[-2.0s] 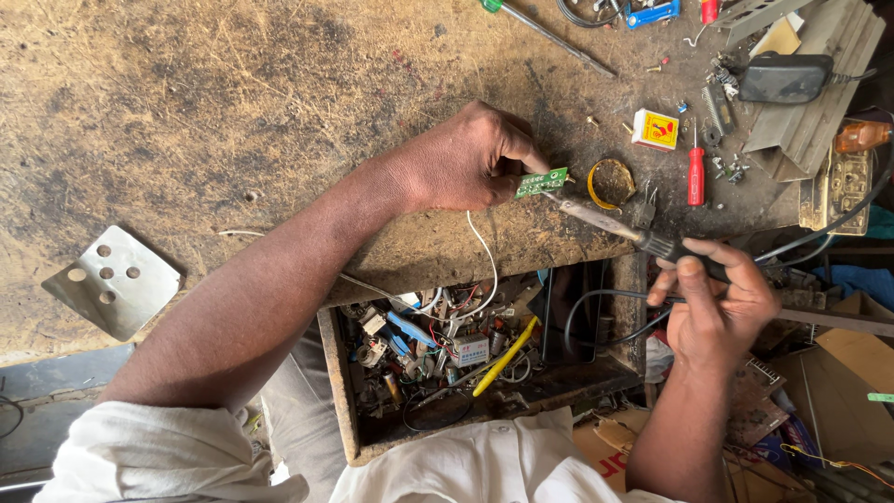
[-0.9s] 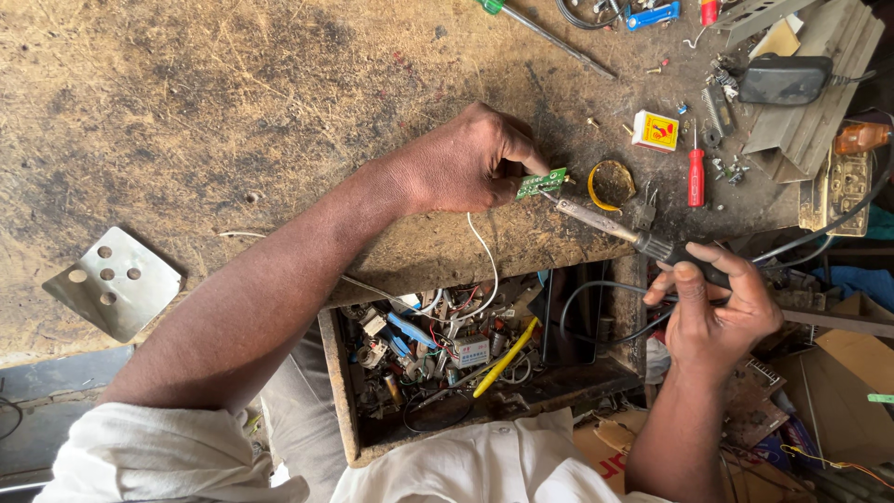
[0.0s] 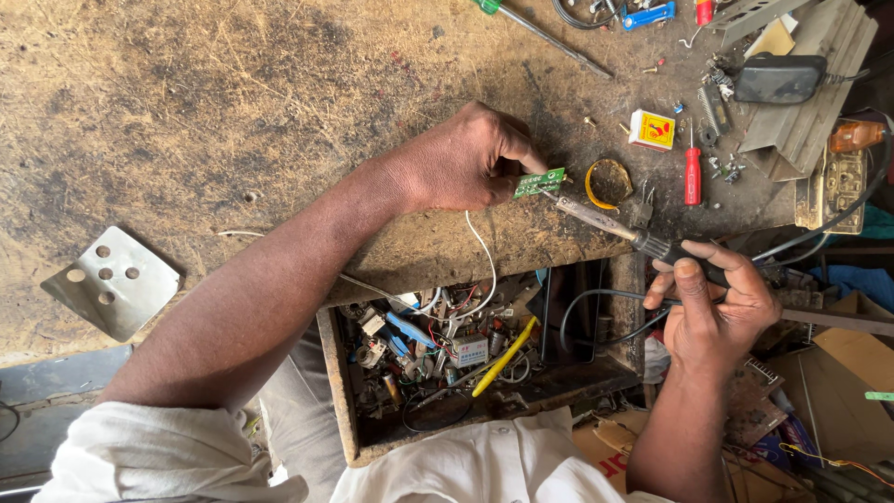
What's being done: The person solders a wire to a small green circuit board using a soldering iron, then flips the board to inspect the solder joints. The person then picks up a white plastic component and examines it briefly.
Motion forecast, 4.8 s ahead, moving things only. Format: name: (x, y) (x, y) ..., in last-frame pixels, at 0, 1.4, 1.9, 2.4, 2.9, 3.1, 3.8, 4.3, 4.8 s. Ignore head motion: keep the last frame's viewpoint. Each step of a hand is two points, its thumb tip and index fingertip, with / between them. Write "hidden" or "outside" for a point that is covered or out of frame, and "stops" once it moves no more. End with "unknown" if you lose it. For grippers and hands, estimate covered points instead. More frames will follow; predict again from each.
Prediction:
right hand: (685, 261)/(686, 254) (698, 262)/(697, 253) (681, 261)/(683, 251) (678, 260)/(680, 249) (672, 260)/(678, 246) (671, 263)/(677, 249) (666, 266)/(671, 251) (686, 271)/(686, 262) (671, 270)/(669, 263)

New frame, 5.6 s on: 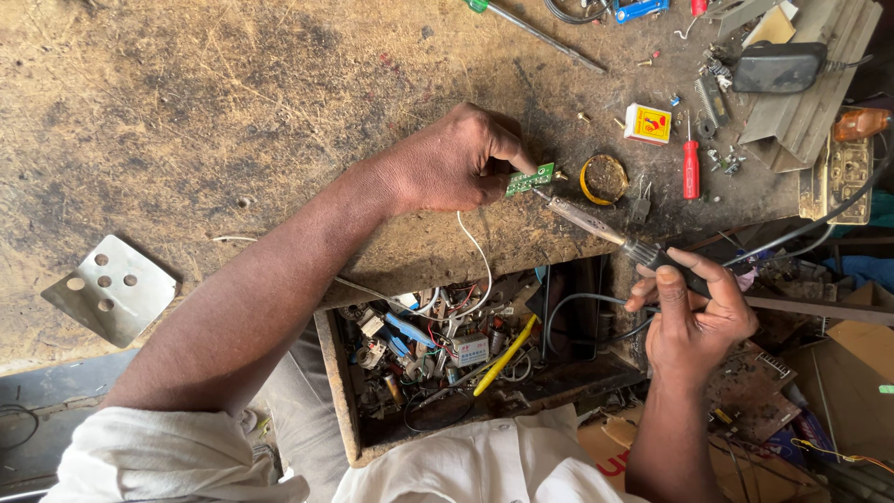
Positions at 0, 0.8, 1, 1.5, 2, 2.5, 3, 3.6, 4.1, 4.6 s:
soldering iron with black handle: (630, 247) (641, 246) (637, 246) (636, 245) (637, 242) (633, 243) (649, 241) (637, 239) (645, 233) (643, 233)
right hand: (666, 267)/(671, 254) (681, 266)/(676, 261) (675, 268)/(673, 261) (671, 264)/(680, 253) (673, 261)/(677, 254) (672, 264)/(676, 251) (687, 262)/(685, 254) (676, 260)/(676, 253) (684, 248)/(688, 240) (680, 248)/(683, 239)

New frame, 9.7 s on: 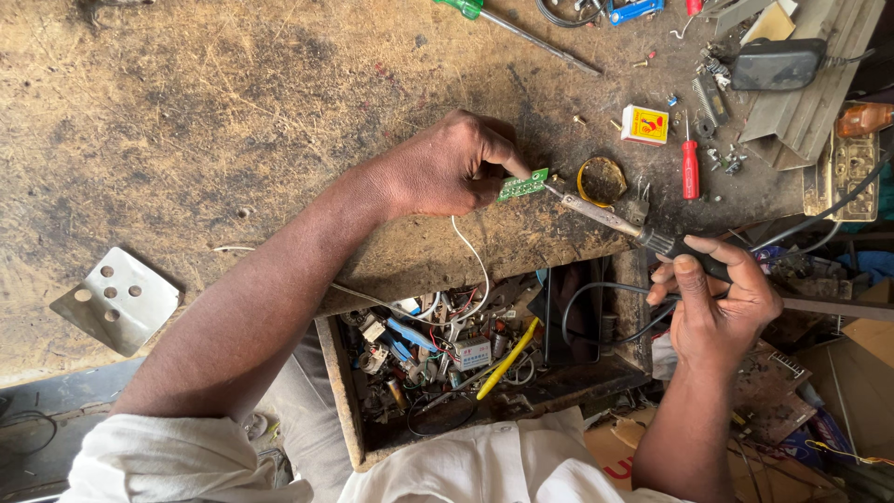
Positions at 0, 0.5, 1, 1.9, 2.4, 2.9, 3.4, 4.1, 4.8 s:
right hand: (684, 254)/(687, 247) (688, 263)/(688, 258) (683, 259)/(688, 248) (679, 255)/(687, 243) (695, 264)/(693, 259) (679, 265)/(679, 260) (674, 262)/(676, 257) (670, 263)/(674, 251) (680, 268)/(676, 262)

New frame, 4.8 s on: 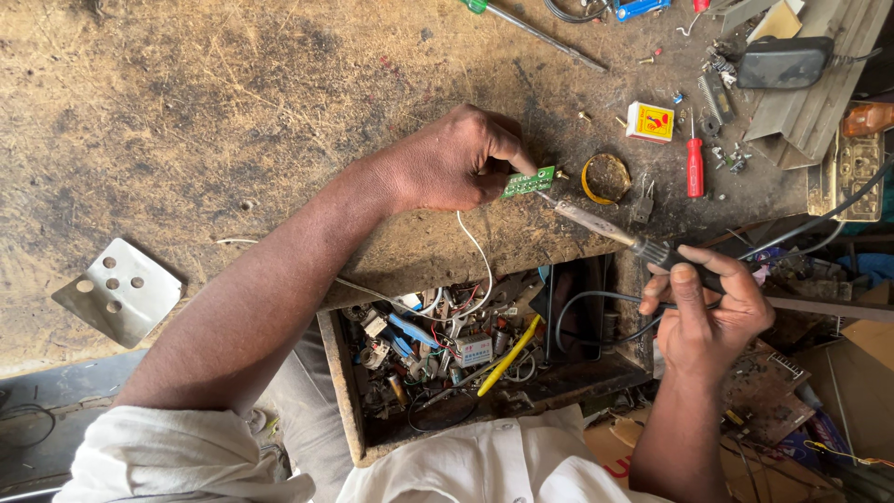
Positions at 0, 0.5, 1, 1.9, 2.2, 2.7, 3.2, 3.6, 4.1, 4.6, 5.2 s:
soldering iron with black handle: (638, 246) (629, 246) (620, 247) (614, 252) (609, 255) (614, 246) stops
right hand: (682, 267)/(679, 261) (672, 266)/(673, 257) (661, 267)/(662, 260) (653, 266)/(662, 254) (649, 273)/(657, 261) (648, 263)/(654, 250) (652, 266)/(654, 255) (663, 270)/(666, 257) (657, 267)/(660, 256) (652, 260)/(659, 247) (657, 262)/(659, 248)

